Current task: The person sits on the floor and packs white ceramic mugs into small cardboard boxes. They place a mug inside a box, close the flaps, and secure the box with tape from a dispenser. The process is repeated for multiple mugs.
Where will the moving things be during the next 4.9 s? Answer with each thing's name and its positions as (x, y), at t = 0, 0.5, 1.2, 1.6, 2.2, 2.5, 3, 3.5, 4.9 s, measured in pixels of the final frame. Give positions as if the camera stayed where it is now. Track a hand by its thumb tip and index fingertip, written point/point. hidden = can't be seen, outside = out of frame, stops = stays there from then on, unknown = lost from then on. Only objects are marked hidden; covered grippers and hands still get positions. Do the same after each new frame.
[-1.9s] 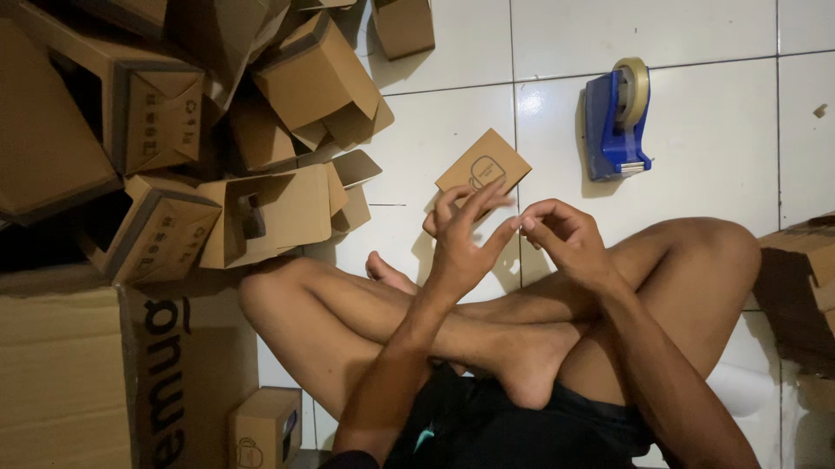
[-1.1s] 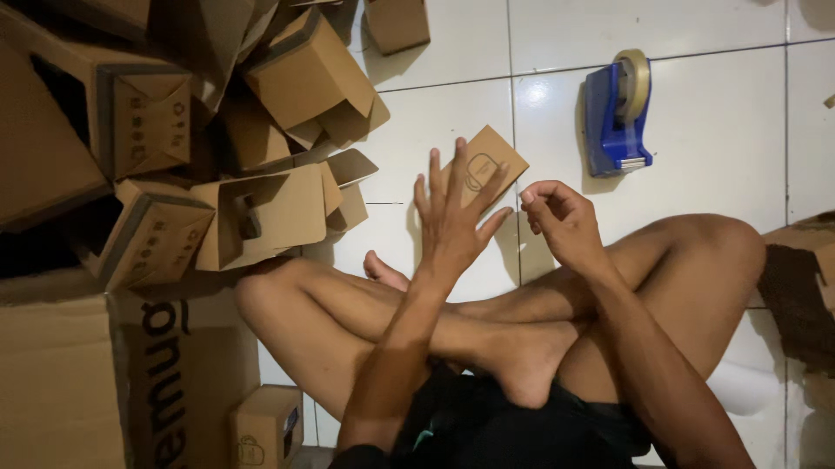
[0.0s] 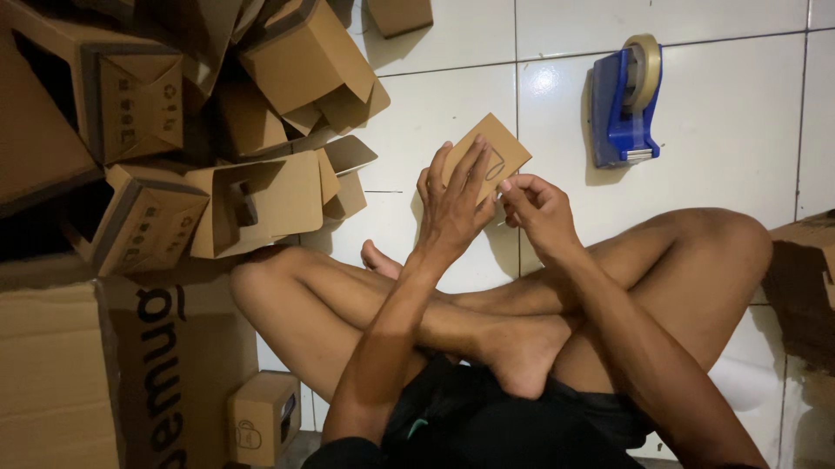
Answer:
small closed cardboard mug box: (484, 159) (484, 159) (486, 156) (485, 156) (484, 162) (409, 204) (401, 216) (298, 414) (224, 460)
left hand: (489, 194)/(488, 149) (490, 195)/(487, 151) (494, 171)/(485, 144) (492, 171)/(487, 143) (491, 172)/(491, 144) (389, 173)/(373, 134) (431, 230)/(395, 182) (363, 415)/(285, 392) (325, 412)/(279, 394)
right hand: (503, 185)/(501, 190) (498, 183)/(502, 188) (502, 188)/(515, 176) (499, 185)/(514, 178) (516, 194)/(540, 155) (518, 233)/(503, 193) (494, 225)/(489, 181) (489, 228)/(489, 195) (485, 228)/(492, 197)

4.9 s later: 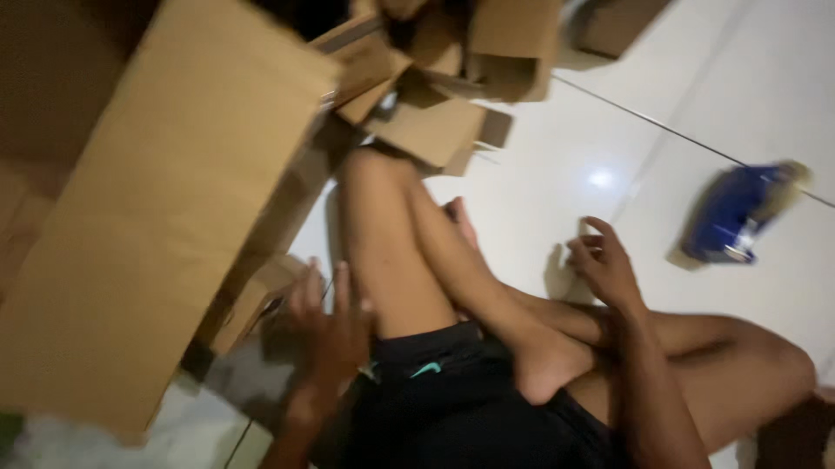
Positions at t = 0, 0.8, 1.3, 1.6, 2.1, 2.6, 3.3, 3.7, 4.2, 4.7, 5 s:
small cardboard mug box with window: (428, 124) (413, 103) (683, 156) (653, 156) (641, 213) (647, 215) (623, 213) (616, 212) (602, 234) stops
open empty cardboard mug box: (480, 137) (492, 159) (580, 151) (741, 136) (741, 136) (473, 121) (619, 6) (628, 152) (628, 152) (628, 152) (641, 159)
open empty cardboard mug box: hidden hidden hidden hidden hidden hidden (528, 27) (602, 119) (602, 119) (552, 111) (538, 118)
cardboard mug box with open printed lid: hidden hidden hidden hidden hidden hidden (404, 146) (403, 118) (419, 144) (442, 156) (444, 161)
left hand: (371, 306)/(347, 267) (429, 141)/(429, 115) (640, 179)/(642, 118) (638, 200)/(631, 152) (676, 235)/(683, 212) (459, 129)/(465, 124) (500, 163)/(507, 146) (529, 182)/(523, 169) (518, 216)/(518, 211) (565, 176)/(508, 181) (557, 180)/(507, 180)
right hand: (570, 241)/(584, 221) (580, 245)/(583, 225) (560, 217)/(567, 187) (566, 241)/(603, 213) (642, 241)/(638, 232) (676, 246)/(691, 246) (649, 234)/(672, 218) (636, 232)/(660, 215) (633, 164)/(651, 131) (660, 154)/(669, 127) (675, 160)/(679, 128)

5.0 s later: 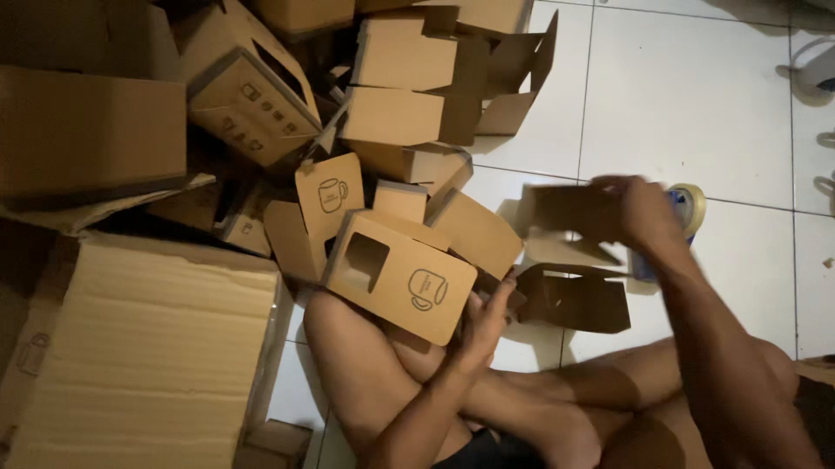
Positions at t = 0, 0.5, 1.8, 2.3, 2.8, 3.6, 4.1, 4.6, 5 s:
small cardboard mug box with window: (574, 297) (574, 297) (574, 297) (574, 297) (574, 297) (586, 339) (584, 326) (554, 295) (546, 281)
open empty cardboard mug box: (571, 221) (445, 6) (330, 4) (378, 57) stops
open empty cardboard mug box: (476, 237) (472, 228) (488, 235) (494, 235) (504, 230) outside outside hidden hidden
cardboard mug box with open printed lid: (399, 274) (406, 275) (336, 216) stops
left hand: (509, 265)/(462, 268) (509, 273)/(475, 269) (518, 279)/(476, 267) (518, 286)/(489, 265) (508, 286)/(492, 253) outside outside (574, 315)/(530, 260) (507, 285)/(507, 268)
right hand: (599, 215)/(590, 186) (454, 80)/(468, 14) (298, 70)/outside (470, 209)/(492, 148) (622, 317)/(639, 262) (630, 324)/(628, 311) (628, 325)/(657, 290) (602, 292)/(599, 286) (606, 286)/(621, 281)

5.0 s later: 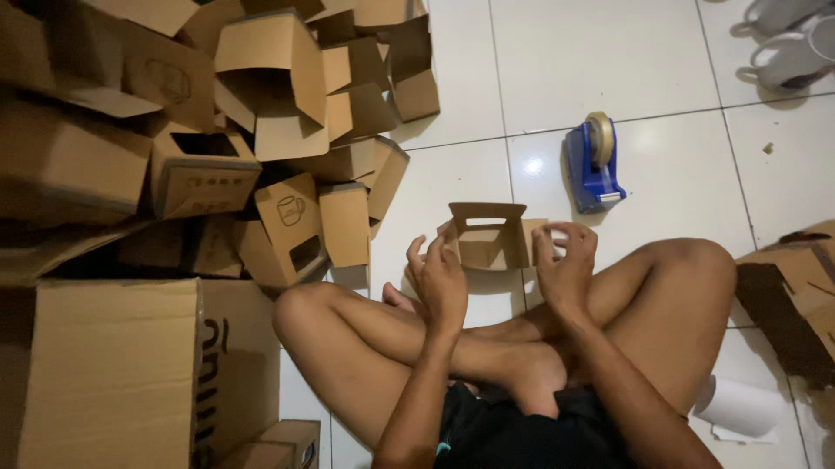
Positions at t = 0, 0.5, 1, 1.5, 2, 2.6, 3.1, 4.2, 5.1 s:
small cardboard mug box with window: (489, 241) (497, 244) (478, 250) (478, 267) (497, 255) (491, 250) stops
white ceramic mug: (791, 59) (791, 59) (791, 59) (804, 61) (748, 171) (490, 246) (488, 246) hidden hidden
left hand: (449, 253)/(447, 238) (471, 256)/(468, 270) (446, 271)/(454, 287) (441, 274)/(443, 292) (454, 256)/(436, 246) (454, 248)/(450, 241) (442, 254)/(445, 246) (477, 244)/(458, 227) (455, 277)/(476, 241)
right hand: (538, 231)/(552, 224) (527, 237)/(529, 247) (736, 90)/(729, 89) (793, 52)/(757, 62) (778, 186)/(753, 224) (529, 243)/(522, 270) (516, 260)/(516, 261) (513, 242)/(533, 230) (507, 280)/(508, 224)

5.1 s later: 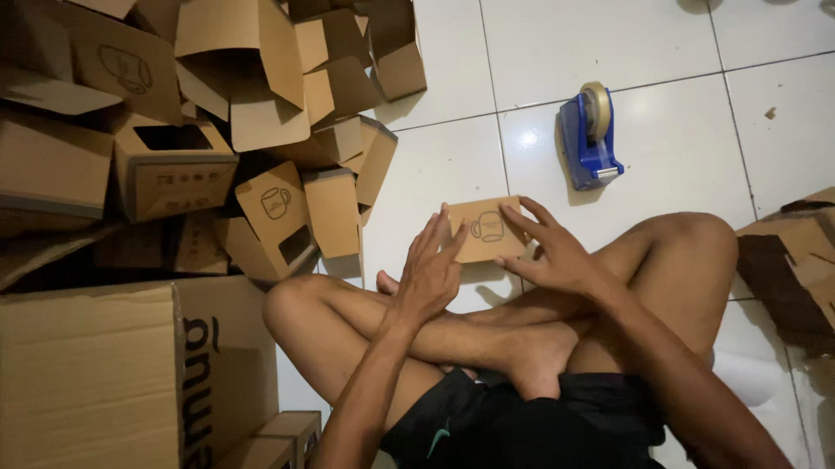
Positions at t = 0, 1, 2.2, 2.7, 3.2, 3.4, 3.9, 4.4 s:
small cardboard mug box with window: (485, 229) (476, 213) (478, 216) (472, 207) (473, 188) stops
left hand: (448, 261)/(469, 223) (461, 243)/(455, 219) (447, 252)/(460, 233) (468, 247)/(474, 229) (480, 222)/(482, 192) (480, 216)/(483, 190) stops
right hand: (502, 262)/(501, 203) (495, 241)/(479, 212) (506, 239)/(507, 243) (497, 232)/(491, 229) (493, 210)/(484, 211) (508, 198)/(502, 193) (605, 157)/(605, 159) (609, 168)/(653, 152)

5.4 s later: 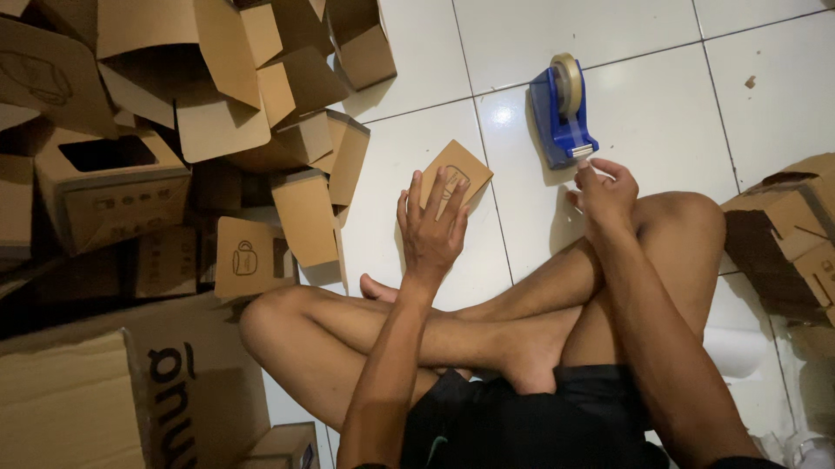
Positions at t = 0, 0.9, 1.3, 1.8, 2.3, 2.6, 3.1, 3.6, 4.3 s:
small cardboard mug box with window: (453, 180) (451, 182) (452, 180) (452, 179) (452, 178) (450, 178) (449, 179) (425, 210) (422, 232)
strip of clear tape: (582, 162) (469, 208) (465, 205) (468, 199) (466, 203) (465, 202) (471, 202) hidden hidden
left hand: (466, 207)/(465, 183) (460, 211)/(451, 178) (459, 211)/(451, 175) (463, 195)/(452, 178) (461, 190)/(453, 176) (460, 190)/(452, 175) (449, 190)/(449, 171) (401, 234)/(364, 217) (451, 239)/(398, 210)
right hand: (581, 163)/(593, 162) (469, 203)/(470, 203) (465, 199)/(467, 206) (466, 199)/(469, 205) (470, 208)/(478, 197) (466, 204)/(480, 191) (470, 203)/(484, 201) (502, 222)/(503, 187) (484, 221)/(479, 196)

